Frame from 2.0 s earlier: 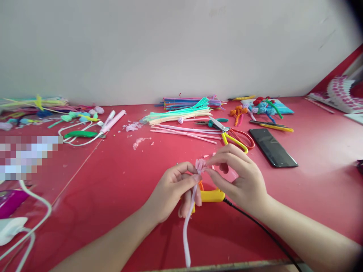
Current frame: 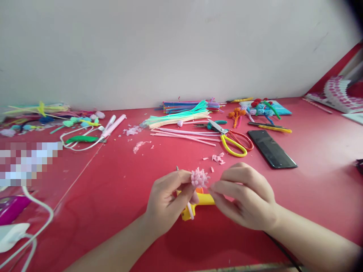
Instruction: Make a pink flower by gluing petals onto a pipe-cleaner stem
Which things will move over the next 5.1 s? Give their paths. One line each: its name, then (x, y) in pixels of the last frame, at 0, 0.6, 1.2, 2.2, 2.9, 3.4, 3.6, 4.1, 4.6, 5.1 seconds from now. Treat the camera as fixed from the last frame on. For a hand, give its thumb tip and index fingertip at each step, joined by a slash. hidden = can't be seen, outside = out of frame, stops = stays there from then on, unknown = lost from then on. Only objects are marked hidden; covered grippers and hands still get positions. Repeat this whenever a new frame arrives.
pink flower on pipe-cleaner stem: (198, 181) (201, 184) (187, 188) (158, 151) (176, 161) (177, 161) (177, 161) (177, 161) (172, 158) (179, 162)
yellow hot glue gun: (202, 199) (202, 199) (202, 199) (215, 154) (215, 184) (216, 183) (216, 183) (213, 182) (205, 181) (197, 196)
left hand: (196, 185)/(199, 187) (196, 188)/(203, 191) (184, 187)/(194, 180) (164, 156)/(167, 158) (179, 162)/(178, 171) (180, 162)/(178, 172) (180, 163)/(178, 172) (179, 162)/(178, 170) (175, 158)/(174, 166) (181, 163)/(183, 170)
right hand: (217, 190)/(212, 193) (217, 193)/(209, 195) (211, 190)/(204, 190) (216, 165)/(216, 163) (208, 198)/(216, 193) (208, 197)/(217, 194) (208, 196)/(217, 194) (208, 195)/(217, 194) (204, 190)/(215, 192) (203, 199)/(200, 182)

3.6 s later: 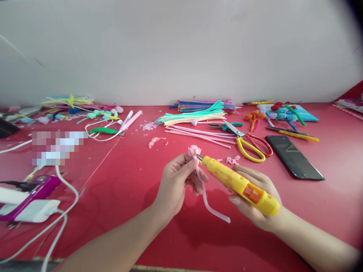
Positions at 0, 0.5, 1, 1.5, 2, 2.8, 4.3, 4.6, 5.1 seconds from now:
pink flower on pipe-cleaner stem: (196, 159) (196, 159) (190, 155) (197, 160) (202, 164) (213, 174) stops
yellow hot glue gun: (240, 185) (238, 184) (231, 182) (214, 196) (221, 196) stops
left hand: (198, 161)/(196, 169) (199, 160)/(197, 168) (193, 156)/(192, 163) (199, 161)/(200, 168) (203, 164)/(204, 172) (212, 179)/(209, 188) stops
right hand: (226, 197)/(235, 196) (226, 196)/(235, 196) (222, 190)/(233, 194) (217, 200)/(214, 183) (238, 165)/(236, 167) (229, 178)/(227, 176) (228, 177)/(224, 178) stops

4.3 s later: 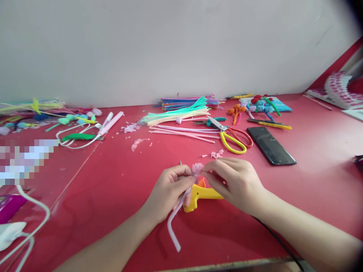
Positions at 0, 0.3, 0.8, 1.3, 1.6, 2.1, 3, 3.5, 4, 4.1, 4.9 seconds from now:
pink flower on pipe-cleaner stem: (196, 174) (196, 173) (196, 174) (195, 172) (198, 177) (197, 178) (196, 174) (180, 158) (173, 153) (173, 153) (176, 157)
yellow hot glue gun: (201, 193) (201, 193) (201, 193) (201, 193) (201, 193) (201, 193) (201, 193) (196, 195) (218, 160) (227, 170) (219, 179)
left hand: (197, 177)/(192, 188) (195, 176)/(193, 187) (195, 178)/(193, 188) (194, 175)/(193, 184) (195, 183)/(198, 191) (193, 185)/(198, 193) (194, 177)/(196, 184) (182, 160)/(185, 165) (176, 157)/(174, 163) (176, 157)/(173, 163) (178, 160)/(175, 167)
right hand: (208, 173)/(205, 175) (208, 175)/(204, 174) (207, 174)/(205, 175) (210, 176)/(208, 172) (210, 187)/(210, 185) (213, 187)/(209, 188) (213, 181)/(210, 181) (205, 200)/(200, 190) (216, 170)/(214, 166) (212, 177)/(213, 174) (205, 189)/(216, 189)

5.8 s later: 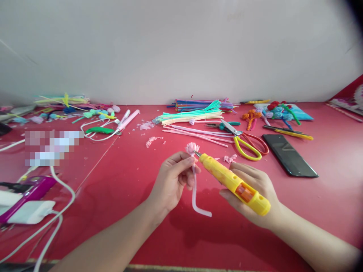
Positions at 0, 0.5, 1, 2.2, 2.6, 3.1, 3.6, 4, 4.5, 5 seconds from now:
pink flower on pipe-cleaner stem: (193, 156) (189, 153) (189, 154) (204, 170) (206, 167) (207, 167) (208, 173) stops
yellow hot glue gun: (234, 183) (229, 180) (206, 192) (215, 192) stops
left hand: (194, 159)/(192, 165) (190, 155)/(188, 161) (191, 155)/(193, 160) (206, 172)/(201, 180) (207, 171)/(210, 173) (206, 170)/(209, 173) (206, 176)/(205, 182) (208, 178)/(207, 184) (208, 177)/(209, 185) (209, 178)/(211, 185)
right hand: (220, 190)/(232, 194) (218, 187)/(229, 189) (214, 191)/(210, 180) (228, 178)/(223, 181) (219, 179)/(217, 181) (219, 172)/(221, 177) (224, 175)/(225, 181) (223, 175)/(223, 180) stops

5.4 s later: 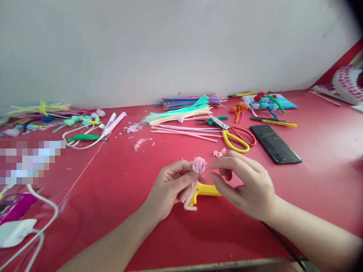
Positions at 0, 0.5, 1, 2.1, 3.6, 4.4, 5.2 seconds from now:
pink flower on pipe-cleaner stem: (198, 169) (198, 177) (196, 175) (176, 157) (178, 158) (178, 158) (170, 154)
yellow hot glue gun: (203, 190) (203, 190) (203, 190) (220, 177) (214, 180) (213, 181) (198, 178)
left hand: (197, 173)/(198, 180) (196, 181)/(199, 182) (192, 178)/(198, 183) (177, 159)/(178, 165) (178, 160)/(178, 165) (179, 160)/(178, 165) (171, 154)/(171, 159)
right hand: (216, 173)/(212, 173) (220, 184)/(216, 187) (206, 183)/(205, 178) (210, 189)/(216, 188) (205, 190)/(216, 191) (205, 188)/(218, 191) (206, 187)/(205, 182)

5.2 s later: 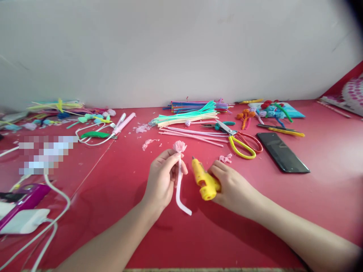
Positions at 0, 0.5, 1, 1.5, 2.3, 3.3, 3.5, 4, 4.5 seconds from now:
pink flower on pipe-cleaner stem: (180, 155) (190, 161) (195, 167) (203, 173) stops
yellow hot glue gun: (205, 181) (211, 193) stops
small pink petal: hidden hidden hidden (220, 168) (209, 172) (210, 171) (210, 171) (211, 171) hidden
left hand: (181, 155)/(180, 160) (190, 161)/(190, 167) (196, 167)/(193, 174) (204, 172)/(201, 181) (206, 176)/(205, 183) stops
right hand: (212, 190)/(211, 185) (232, 159)/(231, 162) (225, 160)/(219, 160) (222, 169)/(222, 172) (214, 170)/(215, 175) (217, 171)/(213, 172) stops

